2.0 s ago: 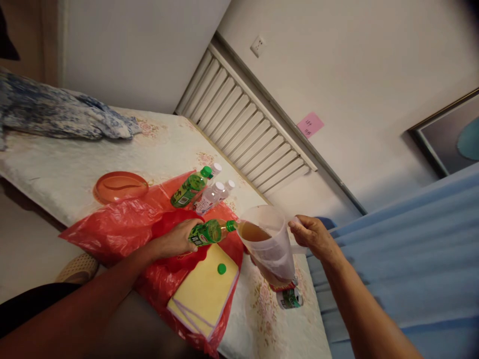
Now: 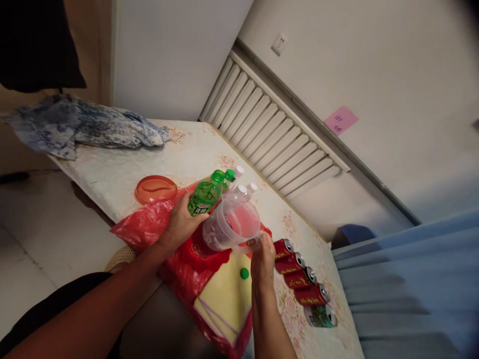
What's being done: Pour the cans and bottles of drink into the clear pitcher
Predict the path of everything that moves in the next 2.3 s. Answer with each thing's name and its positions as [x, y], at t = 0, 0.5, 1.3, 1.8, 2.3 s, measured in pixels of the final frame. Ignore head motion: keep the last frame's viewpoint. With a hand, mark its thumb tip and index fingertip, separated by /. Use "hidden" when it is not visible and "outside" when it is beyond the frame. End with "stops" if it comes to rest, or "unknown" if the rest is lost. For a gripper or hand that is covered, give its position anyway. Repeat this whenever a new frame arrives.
green tea bottle: [204, 195] [196, 208] [246, 283] [260, 284] [270, 297]
green bottle cap: [244, 273] [244, 273] [277, 282] [319, 298] [308, 298]
left hand: [206, 212]/[197, 192] [199, 225]/[187, 206] [242, 308]/[239, 271] [257, 307]/[253, 272] [256, 308]/[252, 276]
right hand: [262, 234]/[255, 239] [267, 244]/[262, 240] [275, 285]/[272, 276] [312, 298]/[307, 283] [300, 298]/[291, 289]

